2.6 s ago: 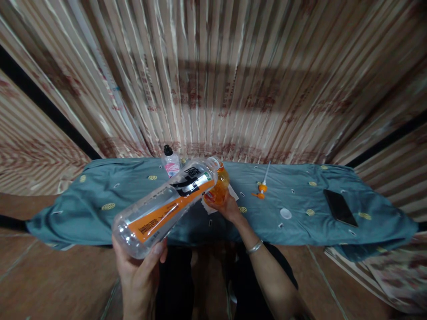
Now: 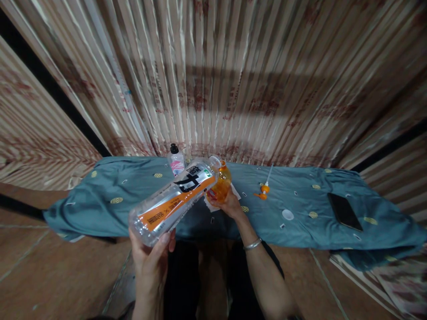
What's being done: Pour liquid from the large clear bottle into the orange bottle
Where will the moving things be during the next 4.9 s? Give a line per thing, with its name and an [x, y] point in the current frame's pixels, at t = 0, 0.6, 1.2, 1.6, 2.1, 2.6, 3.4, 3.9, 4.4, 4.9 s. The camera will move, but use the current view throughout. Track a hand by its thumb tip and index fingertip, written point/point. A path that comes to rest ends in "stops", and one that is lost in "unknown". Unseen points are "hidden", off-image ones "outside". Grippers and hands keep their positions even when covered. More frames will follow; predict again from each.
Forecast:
left hand: [172, 225]/[148, 208] [175, 227]/[148, 215] [174, 227]/[144, 218] [175, 226]/[143, 217] [174, 224]/[143, 214] [173, 224]/[143, 213] [173, 224]/[139, 209] [174, 222]/[141, 206] [174, 225]/[141, 211] [176, 224]/[141, 207]

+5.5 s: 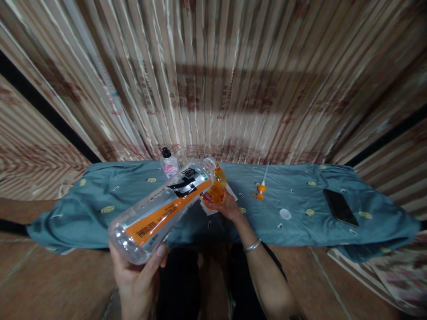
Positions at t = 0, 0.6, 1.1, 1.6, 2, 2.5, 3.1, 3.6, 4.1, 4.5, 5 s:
left hand: [168, 235]/[131, 224] [166, 234]/[136, 219] [166, 233]/[136, 219] [168, 233]/[136, 221] [166, 234]/[135, 218] [166, 236]/[133, 218] [167, 234]/[134, 220] [166, 239]/[136, 221] [165, 243]/[134, 224] stops

